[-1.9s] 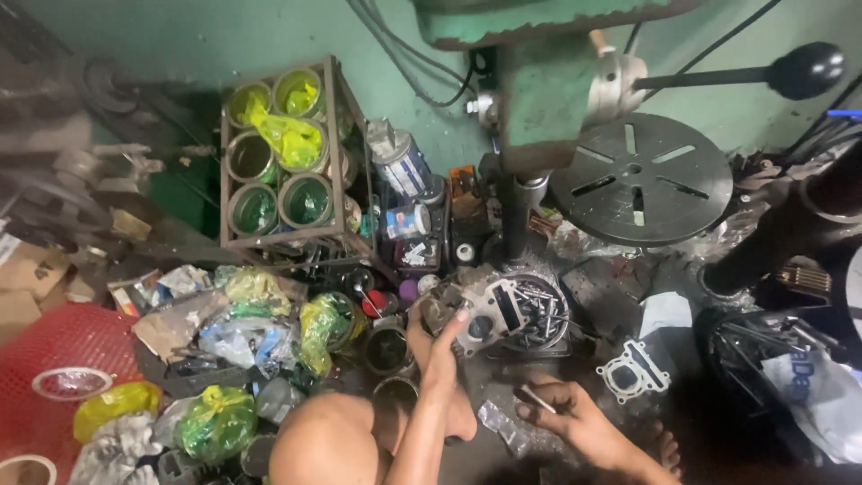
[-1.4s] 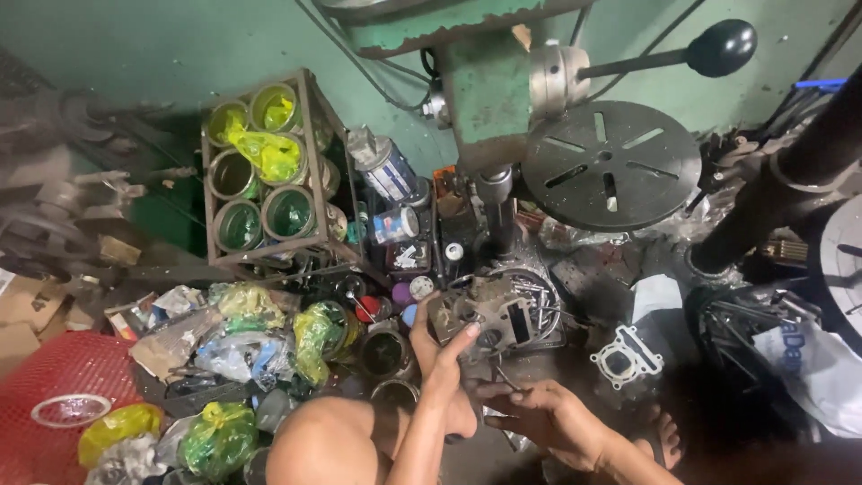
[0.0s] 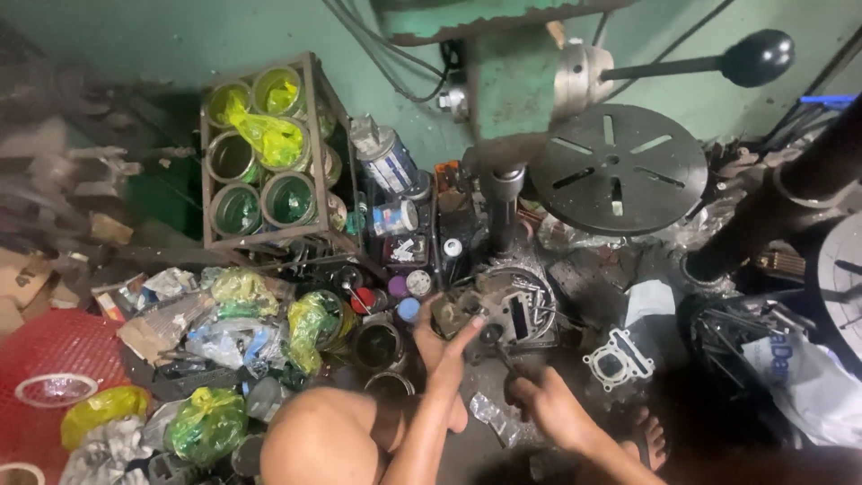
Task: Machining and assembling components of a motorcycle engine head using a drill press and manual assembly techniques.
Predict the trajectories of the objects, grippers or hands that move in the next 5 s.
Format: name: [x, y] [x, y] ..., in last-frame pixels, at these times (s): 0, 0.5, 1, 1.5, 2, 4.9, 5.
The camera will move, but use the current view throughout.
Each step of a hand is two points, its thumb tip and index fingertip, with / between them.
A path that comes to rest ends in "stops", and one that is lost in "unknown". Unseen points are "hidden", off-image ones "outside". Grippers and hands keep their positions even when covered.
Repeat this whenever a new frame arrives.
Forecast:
finned metal cylinder head: [485, 315] [440, 283] [499, 352] [520, 402] [530, 379] hidden hidden
left hand: [479, 317]/[449, 296] [423, 289]/[405, 289] [486, 324]/[463, 312] [525, 385]/[491, 354] [528, 377]/[495, 345] unknown
right hand: [513, 387]/[512, 398] [551, 430]/[553, 442] [526, 386]/[547, 389] [513, 239]/[520, 233] [486, 202]/[497, 204] [508, 222]/[519, 217] [507, 203]/[515, 197]

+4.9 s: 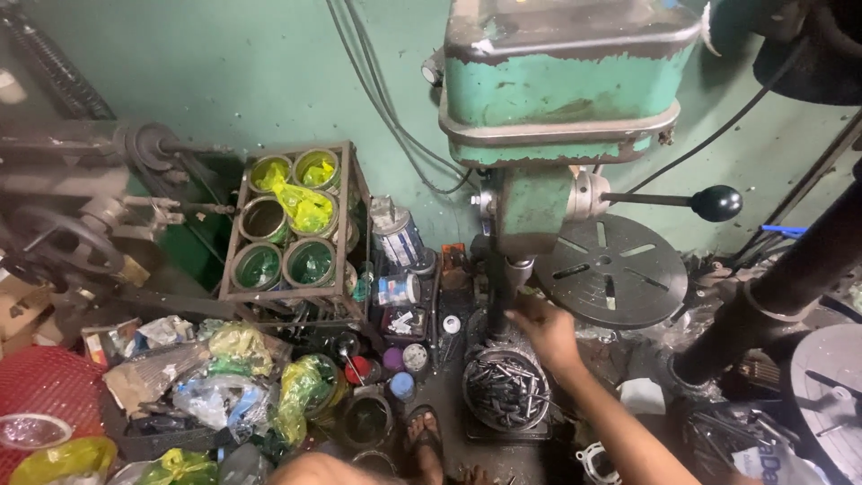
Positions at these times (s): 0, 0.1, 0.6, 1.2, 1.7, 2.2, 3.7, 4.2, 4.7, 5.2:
finned metal cylinder head: hidden hidden hidden [536, 437] [542, 417] [515, 389] [523, 368] [512, 356] [505, 332] [513, 329]
right hand: [505, 315]/[515, 311] [505, 298]/[512, 294] [546, 352]/[552, 361] [582, 402]/[517, 408] [568, 399]/[565, 385] [561, 373]/[528, 372] [564, 356]/[546, 345] [552, 344]/[527, 336] [547, 323]/[524, 319] [553, 321]/[531, 314]

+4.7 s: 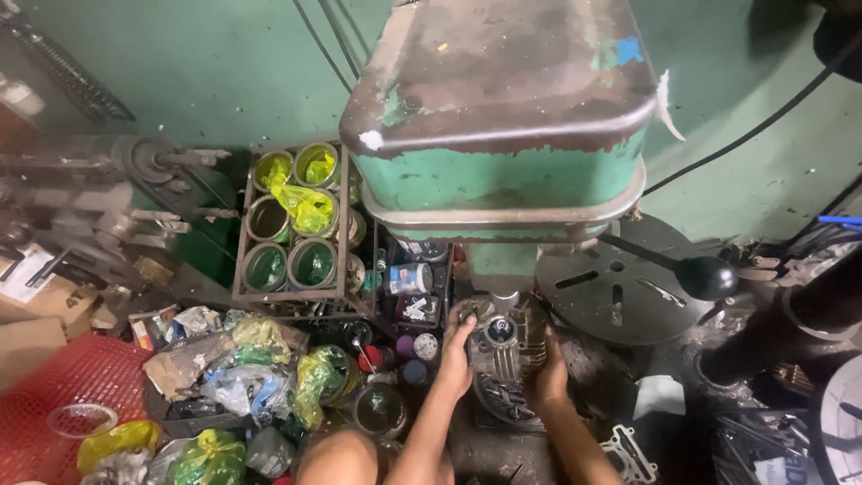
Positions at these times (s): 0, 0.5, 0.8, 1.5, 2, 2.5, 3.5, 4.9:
finned metal cylinder head: [504, 339] [516, 329] [521, 330] [519, 335] [518, 341] [518, 344] [486, 378] hidden
left hand: [473, 320]/[472, 303] [476, 314]/[476, 298] [476, 313]/[475, 297] [474, 312]/[476, 297] [474, 308]/[475, 302] [474, 304]/[476, 306] [479, 304]/[480, 302] [431, 162]/[423, 139]

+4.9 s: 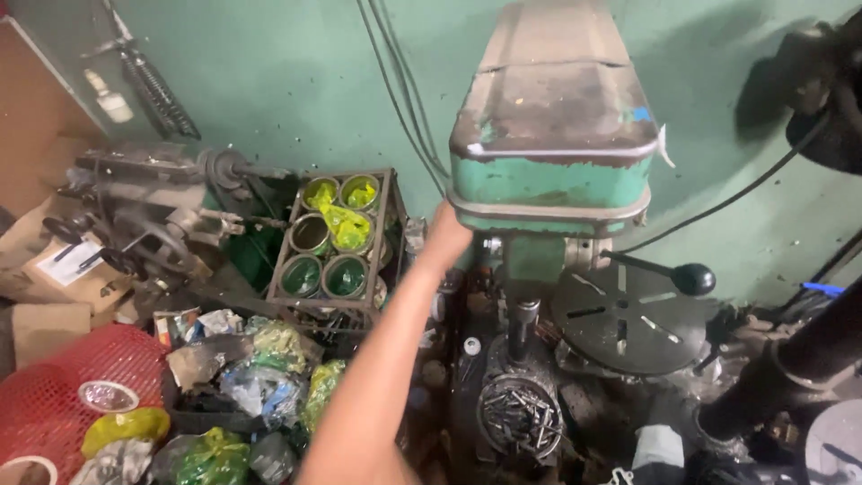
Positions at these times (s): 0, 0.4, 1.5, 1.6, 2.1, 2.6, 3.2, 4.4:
left hand: [487, 189]/[478, 173] [499, 295]/[502, 279] [526, 352]/[526, 332] [523, 348]/[527, 327] [542, 346]/[540, 323] [538, 336]/[539, 330] [508, 384]/[506, 383] [471, 383]/[482, 350]

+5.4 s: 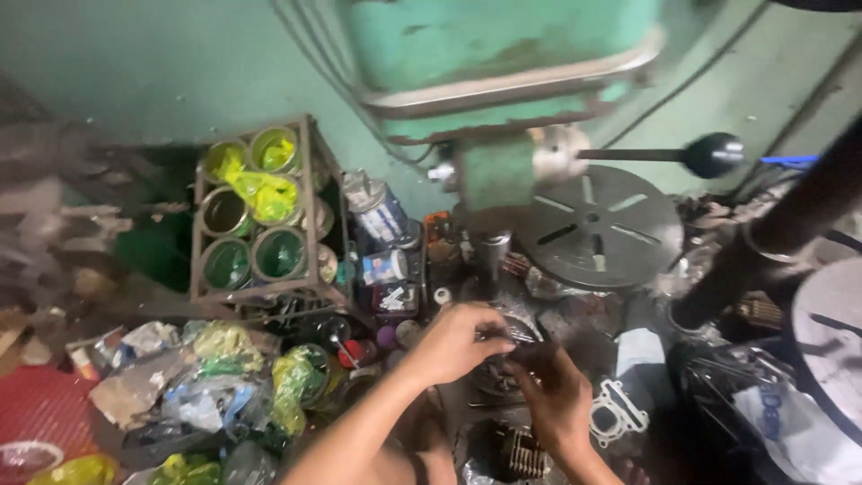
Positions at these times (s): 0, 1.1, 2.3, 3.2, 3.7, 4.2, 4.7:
small thin metal bit: hidden hidden [493, 362] [499, 383] hidden hidden hidden
left hand: [513, 346]/[505, 339] [476, 345]/[479, 323] [491, 366]/[493, 363] [497, 389]/[485, 388] [497, 400]/[486, 400] outside [498, 347]/[496, 342]
right hand: [504, 366]/[517, 359] [514, 353]/[513, 354] [499, 375]/[492, 366] [506, 389]/[501, 392] [503, 379]/[487, 375] [586, 344]/[592, 351] [525, 329]/[526, 322]

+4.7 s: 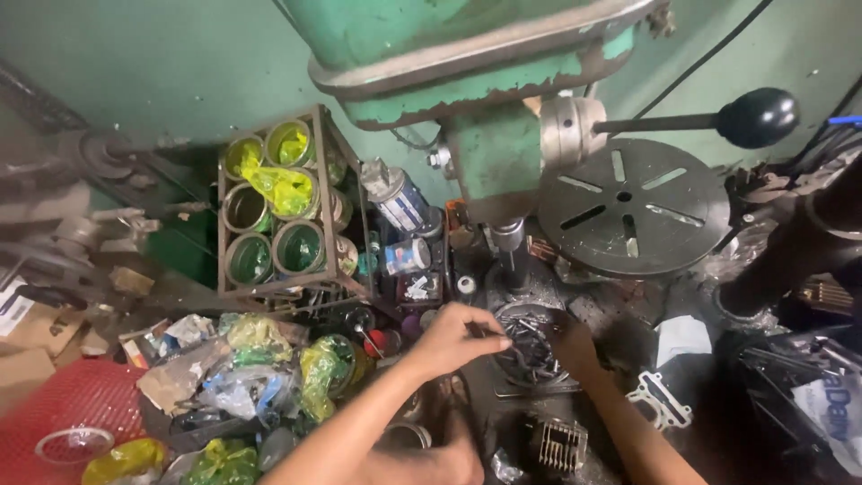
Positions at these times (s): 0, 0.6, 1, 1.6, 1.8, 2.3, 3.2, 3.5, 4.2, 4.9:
steel drill bit: [512, 261] [512, 261] [512, 261] [512, 261] [512, 261] hidden hidden [502, 274] [489, 274] [488, 275]
small thin metal bit: hidden [518, 308] [522, 296] [533, 289] [532, 288] [537, 288] [542, 286] [538, 285] [510, 264] [510, 264]
left hand: [508, 343]/[506, 337] [516, 311]/[510, 298] [517, 289]/[510, 281] [537, 222]/[516, 233] [529, 234]/[508, 239] [559, 225]/[545, 220] [545, 245]/[535, 215] [511, 275]/[512, 261] [505, 270]/[510, 265] [505, 271]/[509, 266]
right hand: [547, 319]/[548, 311] [516, 319]/[513, 306] [531, 302]/[527, 297] [529, 287]/[528, 282] [528, 286]/[529, 280] [526, 283]/[528, 279] [525, 279]/[528, 277] [523, 277]/[526, 275] [513, 278]/[516, 275] [513, 276]/[516, 275]

